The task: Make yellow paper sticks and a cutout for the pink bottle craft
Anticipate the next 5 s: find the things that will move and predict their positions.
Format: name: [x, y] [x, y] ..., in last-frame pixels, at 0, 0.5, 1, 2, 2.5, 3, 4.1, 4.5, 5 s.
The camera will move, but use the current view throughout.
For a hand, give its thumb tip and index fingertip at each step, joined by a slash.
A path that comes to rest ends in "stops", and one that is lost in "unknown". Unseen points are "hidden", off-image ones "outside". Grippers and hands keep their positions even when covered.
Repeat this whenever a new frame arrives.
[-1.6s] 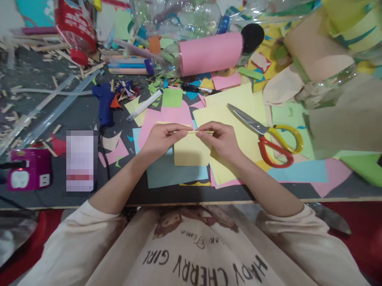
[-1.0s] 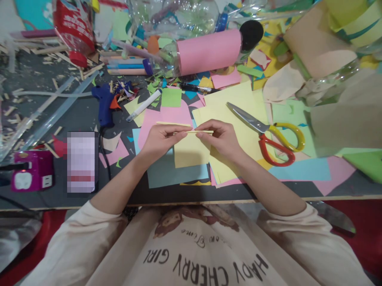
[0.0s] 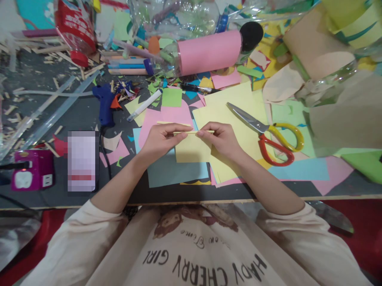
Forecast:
left hand: [189, 133]/[192, 130] [192, 138]/[192, 135] [190, 135]/[191, 136] [188, 132]/[186, 140] [188, 131]/[184, 141] [189, 132]/[193, 132] [189, 135]/[193, 130] [191, 136]/[194, 133] [192, 135]/[194, 136]

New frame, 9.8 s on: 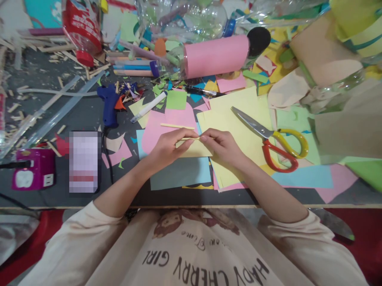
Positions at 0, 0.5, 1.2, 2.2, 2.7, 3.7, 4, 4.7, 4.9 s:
small yellow paper sheet / rolled stick: [195, 147] [195, 147] [195, 146] [195, 139] [195, 140] [195, 138] [192, 140] stops
left hand: [194, 139]/[198, 138] [196, 136]/[196, 141] [196, 141]/[195, 141] [196, 138]/[194, 135] [199, 136]/[192, 142] [195, 134]/[190, 136] [191, 134]/[187, 130] [201, 146]/[186, 144] [199, 146]/[185, 144]
right hand: [198, 137]/[202, 146] [198, 138]/[200, 145] [199, 138]/[201, 144] [201, 134]/[201, 141] [200, 137]/[200, 143] [200, 135]/[200, 141] [197, 144]/[202, 149] [188, 155]/[199, 157] [190, 152]/[193, 154]

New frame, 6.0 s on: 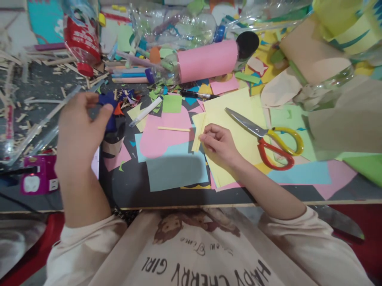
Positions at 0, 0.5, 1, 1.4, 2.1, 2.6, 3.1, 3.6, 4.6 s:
small yellow paper sheet / rolled stick: [199, 132] [202, 130] [209, 124] [209, 124] [208, 124] [206, 126] [200, 131] [197, 136] [194, 141]
blue hot glue gun: [109, 105] [108, 105] [144, 117] [158, 128] [158, 130] [158, 129] [154, 126] [152, 124] [146, 120]
left hand: [108, 111]/[104, 100] [126, 118]/[104, 110] [155, 133]/[141, 115] [160, 140]/[150, 131] [158, 142]/[155, 131] [155, 141]/[149, 131] [153, 140]/[147, 130] [152, 138]/[146, 127] [150, 134]/[138, 123]
right hand: [197, 136]/[204, 139] [201, 132]/[209, 134] [207, 123]/[215, 130] [206, 123]/[215, 130] [205, 124]/[214, 131] [204, 126]/[213, 133] [200, 133]/[208, 138] [195, 139]/[204, 143] [190, 147]/[202, 147]

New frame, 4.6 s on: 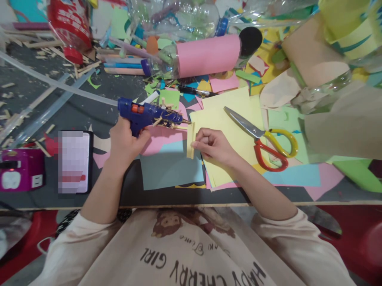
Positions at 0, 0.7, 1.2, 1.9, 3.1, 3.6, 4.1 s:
small yellow paper sheet / rolled stick: [191, 140] [191, 139] [198, 132] [196, 132] [195, 134] [192, 134] [190, 133]
blue hot glue gun: [141, 115] [93, 93] [97, 97] stops
left hand: [145, 131]/[132, 118] [120, 109]/[100, 100] [143, 110]/[146, 100] [181, 127]/[189, 120] [187, 142]/[182, 120] [191, 139]/[185, 137] [190, 137]/[182, 135]
right hand: [186, 146]/[199, 146] [188, 146]/[199, 146] [196, 135]/[203, 137] [192, 134]/[202, 137] [192, 136]/[196, 137] [188, 139]/[194, 141] [191, 138]/[195, 137]

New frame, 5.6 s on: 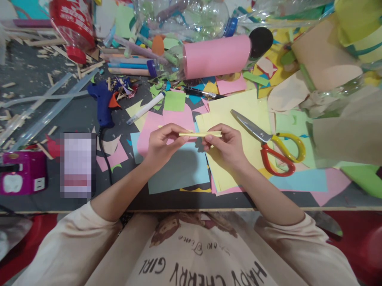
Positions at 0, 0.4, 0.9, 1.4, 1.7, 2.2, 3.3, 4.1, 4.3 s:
small yellow paper sheet / rolled stick: [200, 134] [199, 136] [195, 140] [193, 141] [193, 139] [192, 139] [199, 130] [196, 131] [198, 133]
left hand: [192, 137]/[187, 136] [192, 137]/[188, 138] [196, 145]/[188, 132] [196, 145]/[186, 133] [195, 143]/[183, 133] [197, 141]/[192, 141] [187, 134]/[184, 122] [190, 131]/[186, 132] [192, 134]/[189, 133]
right hand: [203, 136]/[207, 137] [204, 137]/[208, 139] [199, 142]/[201, 141] [196, 142]/[198, 142] [195, 143]/[197, 139] [196, 142]/[197, 141] [208, 132]/[210, 133] [209, 134]/[210, 133] [204, 137]/[206, 134]

